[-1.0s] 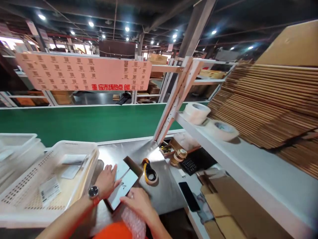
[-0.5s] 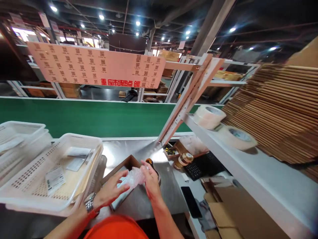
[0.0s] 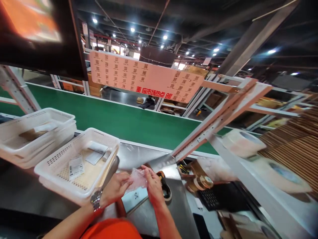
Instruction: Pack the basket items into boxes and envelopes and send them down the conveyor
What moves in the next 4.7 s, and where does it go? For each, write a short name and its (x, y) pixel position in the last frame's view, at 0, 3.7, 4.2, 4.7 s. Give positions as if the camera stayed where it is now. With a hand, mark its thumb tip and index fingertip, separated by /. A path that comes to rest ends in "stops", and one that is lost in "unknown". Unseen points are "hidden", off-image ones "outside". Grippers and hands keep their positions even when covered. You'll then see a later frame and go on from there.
bubble wrap pouch: (139, 179) (151, 178) (146, 176) (146, 184)
left hand: (133, 182)/(131, 187) (100, 136)/(100, 137) (110, 151)/(107, 152) (106, 145)/(106, 146)
right hand: (147, 168)/(142, 165) (158, 179)/(160, 176) (154, 179)/(156, 169) (153, 175)/(152, 182)

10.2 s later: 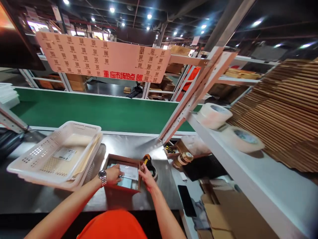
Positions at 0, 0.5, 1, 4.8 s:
small brown cardboard box: (123, 174) (126, 176) (126, 176) (126, 188)
tape roll with yellow dispenser: (150, 167) (150, 167) (150, 167) (132, 175)
left hand: (120, 180)/(122, 179) (116, 183)/(111, 171) (121, 179)/(105, 161) (120, 162)/(119, 172)
right hand: (140, 170)/(139, 164) (132, 169)/(136, 164) unknown

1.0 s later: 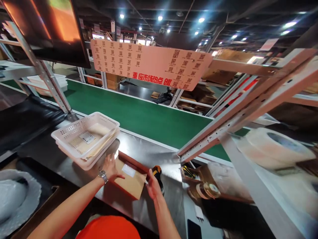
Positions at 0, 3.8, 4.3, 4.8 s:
small brown cardboard box: (130, 176) (124, 186) stops
tape roll with yellow dispenser: (158, 178) (133, 176) (132, 181) (131, 179)
left hand: (124, 177)/(115, 154) (127, 160)/(124, 169) (120, 164)/(118, 169) (125, 165)/(121, 173)

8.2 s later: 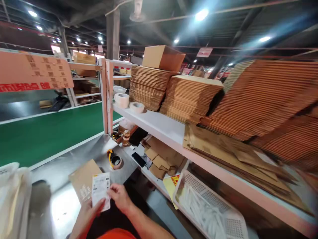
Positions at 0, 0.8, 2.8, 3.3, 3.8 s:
white shipping label: (101, 192) (135, 195) (125, 196) (88, 175) (76, 183)
left hand: (109, 196)/(108, 202) (144, 199)/(142, 205) (129, 202)/(133, 203) (94, 196)/(96, 198) (74, 204)/(79, 211)
right hand: (105, 191)/(107, 196) (150, 204)/(145, 208) (128, 193)/(125, 202) (91, 186)/(95, 187) (94, 182)/(99, 182)

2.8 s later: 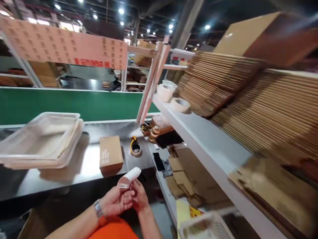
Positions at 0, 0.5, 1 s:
white shipping label: (129, 178) (115, 144) (111, 150)
left hand: (131, 185)/(133, 188) (108, 160)/(109, 162) (96, 156)/(96, 163)
right hand: (132, 177)/(127, 182) (109, 151)/(111, 154) (113, 152)/(116, 154)

